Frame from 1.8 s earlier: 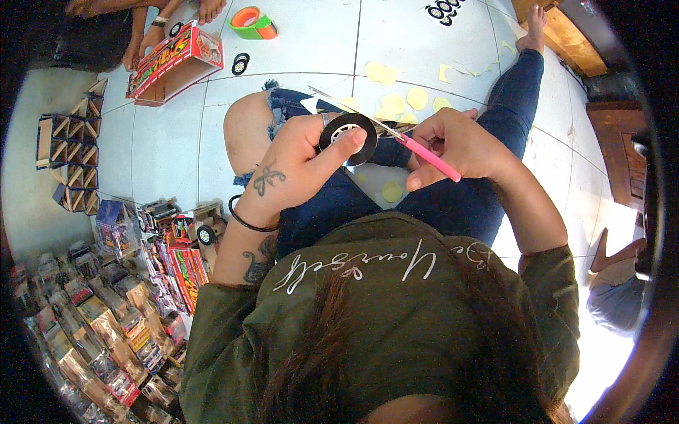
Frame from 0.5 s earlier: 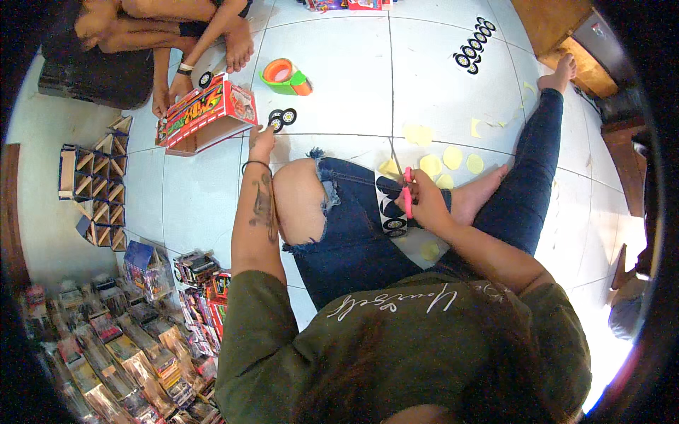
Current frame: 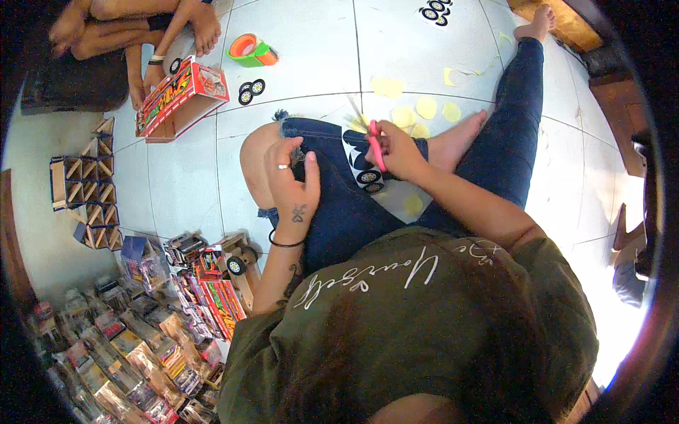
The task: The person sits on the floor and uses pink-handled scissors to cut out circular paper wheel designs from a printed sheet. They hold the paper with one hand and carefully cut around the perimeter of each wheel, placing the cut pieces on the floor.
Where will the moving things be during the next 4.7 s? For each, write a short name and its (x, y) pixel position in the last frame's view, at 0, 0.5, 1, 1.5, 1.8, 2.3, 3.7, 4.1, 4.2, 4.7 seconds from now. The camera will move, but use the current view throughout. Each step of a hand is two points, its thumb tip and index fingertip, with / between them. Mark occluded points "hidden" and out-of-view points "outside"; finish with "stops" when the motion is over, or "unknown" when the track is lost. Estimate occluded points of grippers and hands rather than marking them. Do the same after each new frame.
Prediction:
pink-handled scissors: (370, 132) (395, 121) (377, 134) (423, 102) (401, 168) (392, 172) (401, 165) (403, 166) stops
white sheet with printed wheels: (367, 175) (368, 178) (365, 176) (351, 157) (350, 169) (355, 175) (357, 182) (354, 185) (354, 186) (350, 192)
left hand: (312, 151)/(300, 139) (359, 169)/(360, 158) (344, 149)/(327, 130) (361, 140)/(362, 137) (353, 145)/(357, 140) (359, 153)/(364, 149) (369, 161)/(369, 151) (366, 166)/(368, 158) (367, 168)/(370, 159) (365, 173)/(367, 162)
right hand: (368, 157)/(370, 136) (378, 148)/(387, 125) (370, 158)/(373, 141) (397, 144)/(397, 131) (399, 222)/(400, 201) (383, 224)/(390, 204) (398, 225)/(409, 201) (404, 227)/(417, 197) (404, 226)/(418, 198) (410, 220)/(437, 196)

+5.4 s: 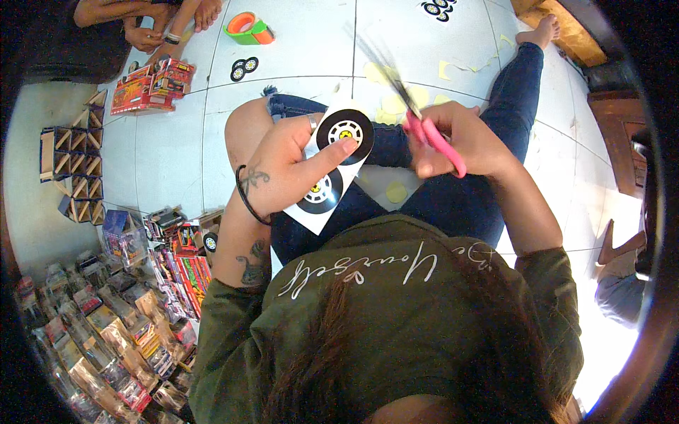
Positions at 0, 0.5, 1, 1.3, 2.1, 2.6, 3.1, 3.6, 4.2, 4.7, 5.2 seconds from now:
pink-handled scissors: (415, 114) (435, 71) (398, 152) (383, 151) (370, 144) (371, 142) (372, 143) (377, 141) (385, 141) (396, 142) (399, 141)
white sheet with printed wheels: (331, 167) (332, 100) (279, 127) (288, 139) (281, 140) (284, 141) (285, 143) (289, 144) (296, 144) (301, 140) (309, 136)
left hand: (355, 143)/(354, 143) (288, 104)/(318, 77) (325, 101)/(328, 106) (333, 109)/(337, 117) (326, 108)/(325, 114) (330, 112)/(331, 121) (332, 114)/(333, 123) (339, 117)/(336, 114) (351, 126)/(344, 120) (360, 132)/(352, 125) (365, 134)/(357, 133)
right hand: (407, 172)/(423, 155) (383, 95)/(389, 98) (385, 198)/(398, 186) (377, 207)/(394, 192) (364, 198)/(380, 184) (363, 196)/(381, 183) (363, 195)/(382, 184) (371, 200)/(383, 177) (385, 200)/(404, 178) (397, 195)/(422, 176) (404, 194)/(433, 171)

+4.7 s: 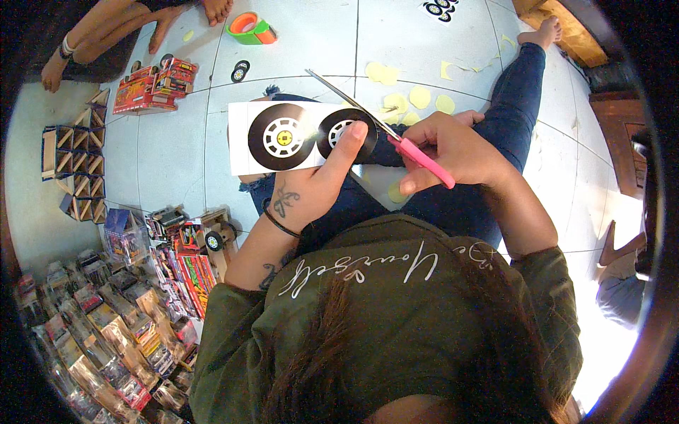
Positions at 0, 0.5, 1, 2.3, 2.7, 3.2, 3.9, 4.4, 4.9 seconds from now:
pink-handled scissors: (398, 140) (401, 139) (408, 139) (396, 126) (376, 144) (379, 142) (388, 138) (392, 136) (396, 132)
white sheet with printed wheels: (303, 138) (311, 134) (316, 129) (345, 76) (333, 83) (342, 83) (356, 86) (366, 84) (381, 88)
left hand: (363, 129)/(355, 123) (368, 132)/(359, 131) (375, 143)/(364, 129) (359, 92)/(358, 99) (340, 110)/(348, 145) (349, 117)/(351, 143) (360, 119)/(353, 148) (361, 121)/(350, 153) (366, 130)/(353, 156)
right hand: (400, 193)/(425, 175) (407, 193)/(435, 169) (418, 191)/(449, 166) (389, 171)/(411, 165) (362, 189)/(381, 179) (369, 196)/(387, 180) (384, 191)/(409, 178) (391, 187)/(424, 171) (398, 184)/(432, 166)

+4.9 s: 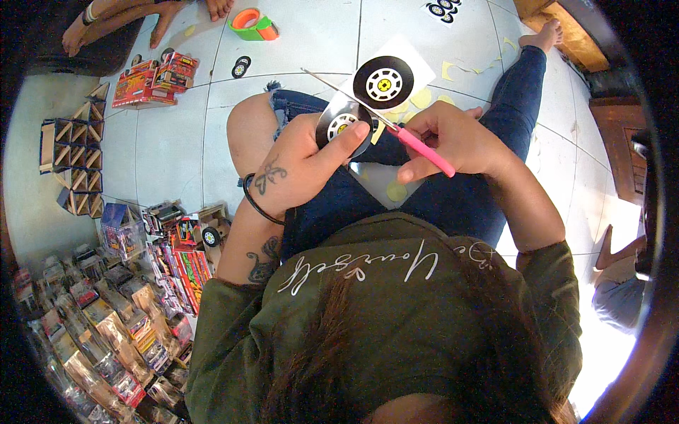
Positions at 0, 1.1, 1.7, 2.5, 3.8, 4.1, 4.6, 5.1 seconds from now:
pink-handled scissors: (397, 129) (385, 127) (387, 132) (398, 133) (386, 134) (390, 104) (398, 125) (383, 117)
white sheet with printed wheels: (383, 84) (398, 113) (398, 113) (398, 113) (398, 113) (398, 113) (398, 113) (368, 117)
round paper wheel cutout: (344, 130) (339, 108) (344, 118) (349, 129) (334, 131) (268, 100) (242, 73) (243, 68)
left hand: (367, 126)/(353, 152) (340, 99)/(355, 117) (349, 108)/(352, 127) (362, 118)/(355, 129) (343, 120)/(343, 133) (268, 91)/(274, 95) (237, 78)/(232, 79) (319, 139)/(310, 113)
right hand: (398, 181)/(432, 164) (377, 172)/(397, 168) (382, 181)/(405, 171) (398, 187)/(429, 168) (389, 175)/(417, 164) (373, 136)/(390, 120) (379, 151)/(393, 134) (369, 142)/(376, 124)

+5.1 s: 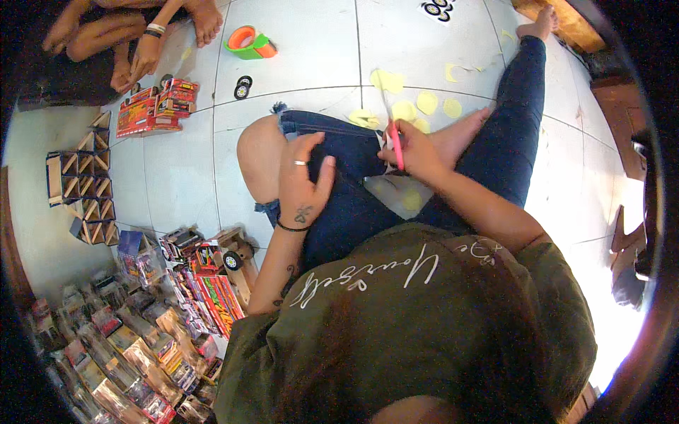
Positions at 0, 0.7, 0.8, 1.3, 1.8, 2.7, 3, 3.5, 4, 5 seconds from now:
pink-handled scissors: (393, 128) (470, 94) (453, 112) (432, 149) (415, 156) (415, 159) (416, 159) (418, 159) (424, 158) (431, 147)
white sheet with printed wheels: (384, 146) (486, 165) (501, 165) (470, 143) (461, 145) (455, 159) (455, 166) (446, 183) (456, 210) (468, 227)
left hand: (332, 160)/(321, 135) (395, 138)/(396, 145) (395, 137)/(397, 141) (378, 127)/(382, 125) (381, 132)/(382, 130) (382, 138)/(379, 132) (382, 139)/(381, 135) (389, 144)/(382, 137) (392, 150)/(384, 148) (390, 160)/(361, 169)
right hand: (381, 156)/(386, 136) (439, 113)/(435, 106) (424, 137)/(425, 123) (424, 194)/(422, 181) (414, 209)/(419, 192) (410, 210)/(421, 194) (412, 212)/(425, 194) (415, 210)/(433, 192) (425, 208)/(450, 190) (429, 196)/(446, 176)

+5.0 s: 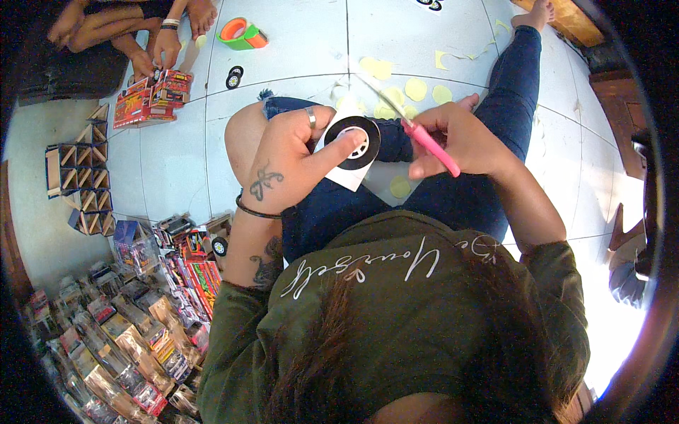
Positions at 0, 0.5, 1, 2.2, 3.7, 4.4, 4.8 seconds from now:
pink-handled scissors: (410, 125) (419, 75) (387, 149) (379, 128) (394, 130) (404, 132) (407, 132)
white sheet with printed wheels: (351, 144) (353, 102) (313, 97) (323, 111) (336, 125) (344, 130) (346, 135)
left hand: (362, 136)/(334, 146) (354, 108)/(353, 99) (323, 93)/(333, 110) (331, 109)/(339, 112) (351, 125)/(353, 126) (357, 139)/(360, 131) (363, 143)/(365, 136)
right hand: (407, 175)/(427, 156) (372, 108)/(380, 105) (378, 198)/(389, 179) (370, 185)/(390, 170) (394, 186)/(419, 170) (409, 187)/(441, 164) (413, 185)/(446, 160)

